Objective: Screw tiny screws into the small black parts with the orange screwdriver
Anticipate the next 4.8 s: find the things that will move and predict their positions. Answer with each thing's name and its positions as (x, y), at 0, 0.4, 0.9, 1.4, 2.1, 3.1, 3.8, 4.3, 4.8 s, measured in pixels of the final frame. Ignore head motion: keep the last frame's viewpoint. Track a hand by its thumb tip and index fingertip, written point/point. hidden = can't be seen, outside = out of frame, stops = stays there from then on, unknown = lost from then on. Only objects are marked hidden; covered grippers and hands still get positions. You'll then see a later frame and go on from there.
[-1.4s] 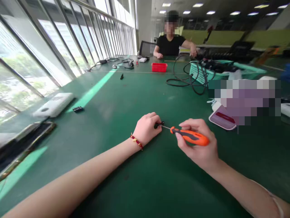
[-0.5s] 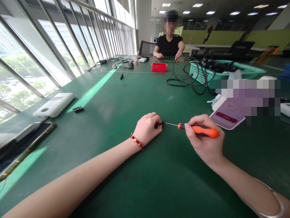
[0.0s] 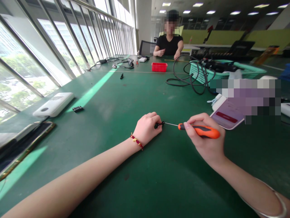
orange screwdriver: (195, 130) (195, 132) (197, 134) (176, 126) (178, 128) (179, 128) (187, 120) (186, 121) (185, 122)
small black plastic part: (159, 124) (160, 124) (159, 124) (166, 125) (168, 127) (167, 127) (168, 131) (126, 119) (99, 118)
left hand: (159, 125)/(160, 126) (159, 126)/(160, 127) (159, 126)/(160, 126) (166, 127)/(166, 126) (167, 129)/(167, 128) (166, 129)/(167, 127) (166, 134)/(167, 134) (125, 122)/(124, 122) (99, 118)/(94, 119)
right hand: (184, 124)/(189, 127) (181, 128)/(186, 120) (185, 128)/(183, 130) (169, 131)/(168, 125) (172, 130)/(169, 127) (171, 129)/(170, 128) (179, 119)/(177, 120) (177, 122)/(175, 122) (177, 122)/(175, 122)

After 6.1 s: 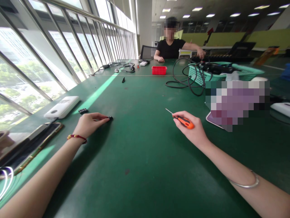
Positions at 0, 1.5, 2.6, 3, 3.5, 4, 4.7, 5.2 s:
orange screwdriver: (182, 121) (190, 120) (189, 121) (188, 125) (189, 127) (189, 124) stops
small black plastic part: (110, 118) (158, 123) stops
left hand: (111, 120)/(108, 120) (159, 125)/(160, 124) stops
right hand: (175, 121)/(174, 118) (182, 121)/(184, 121) (179, 123)/(187, 112) (178, 123)/(182, 115) (180, 122)/(180, 121) (180, 121)/(189, 113) (179, 123)/(184, 114) (179, 123)/(186, 110)

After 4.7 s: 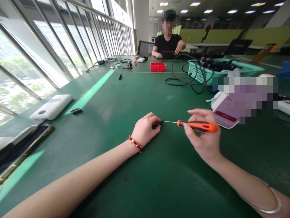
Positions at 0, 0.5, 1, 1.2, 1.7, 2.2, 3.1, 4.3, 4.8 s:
orange screwdriver: (193, 125) (193, 126) (186, 126) (182, 126) (192, 130) (191, 120) (166, 116) stops
left hand: (159, 126)/(161, 125) (159, 126)/(161, 124) (158, 126)/(161, 122) (158, 126)/(161, 120) (157, 125)/(160, 118) (157, 124)/(159, 122) (156, 124)/(160, 121) stops
right hand: (183, 124)/(189, 115) (183, 124)/(191, 110) (180, 126)/(185, 113) (180, 123)/(178, 124) (194, 123)/(189, 130) (196, 119)/(188, 116) (165, 122)/(164, 123) (164, 119)/(163, 120) (164, 120)/(163, 121)

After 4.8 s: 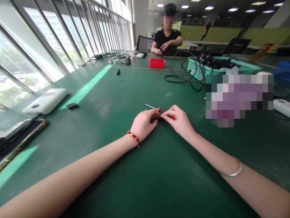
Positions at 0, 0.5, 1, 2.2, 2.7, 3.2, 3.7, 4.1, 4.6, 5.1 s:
orange screwdriver: (163, 113) (163, 112) (164, 111) (165, 114) (165, 115) (168, 115) (204, 108) (198, 115) (189, 120) (186, 122)
left hand: (156, 121)/(160, 117) (156, 121)/(160, 118) (156, 121)/(160, 117) (156, 121)/(159, 118) (155, 121)/(159, 118) (155, 120)/(158, 117) (155, 119)/(160, 117) (155, 120)/(159, 113) (156, 121)/(155, 122) (155, 121)/(154, 122)
right hand: (162, 116)/(161, 117) (163, 116)/(162, 117) (163, 116)/(162, 117) (165, 118)/(163, 118) (166, 121)/(162, 119) (169, 119)/(163, 115) (198, 111)/(198, 105) (194, 115)/(193, 112) (184, 121)/(185, 119) (182, 123)/(184, 121)

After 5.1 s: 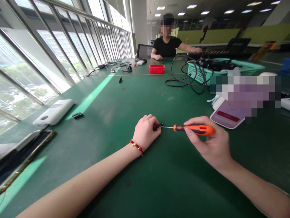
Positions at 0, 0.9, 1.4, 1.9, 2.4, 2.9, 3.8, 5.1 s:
orange screwdriver: (190, 129) (189, 133) (188, 142) (188, 141) (180, 121) (177, 124) (178, 125) (167, 123)
small black plastic part: (159, 125) (159, 126) (159, 126) (159, 126) (164, 124) (166, 127) (170, 128) (160, 125)
left hand: (158, 128)/(158, 129) (158, 129)/(158, 129) (158, 129)/(158, 129) (158, 129)/(159, 129) (163, 126)/(164, 126) (166, 129)/(167, 129) (168, 130)/(170, 129) (159, 127)/(160, 127)
right hand: (185, 130)/(187, 128) (181, 137)/(188, 119) (177, 140)/(181, 123) (177, 140)/(176, 136) (171, 130)/(171, 122) (171, 130)/(170, 126) (173, 130)/(171, 129) (164, 127)/(162, 127)

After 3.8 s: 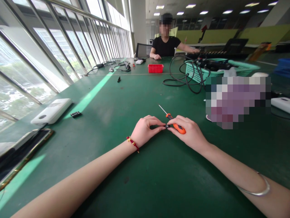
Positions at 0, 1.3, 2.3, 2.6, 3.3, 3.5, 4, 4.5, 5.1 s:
orange screwdriver: (174, 124) (165, 121) (187, 110) (189, 116) (186, 115) (186, 115) (185, 115) (184, 114) (186, 124)
small black plastic part: (167, 126) (158, 124) stops
left hand: (165, 128)/(167, 127) (157, 125)/(157, 126) (155, 124)/(155, 124) (155, 124)/(155, 124) unknown
right hand: (170, 128)/(168, 127) (161, 126)/(159, 125) (179, 113)/(177, 110) (187, 114)/(188, 113) (184, 112)/(186, 113) (184, 113)/(186, 113) (183, 114)/(186, 114) (179, 119)/(185, 107) (175, 121)/(178, 117)

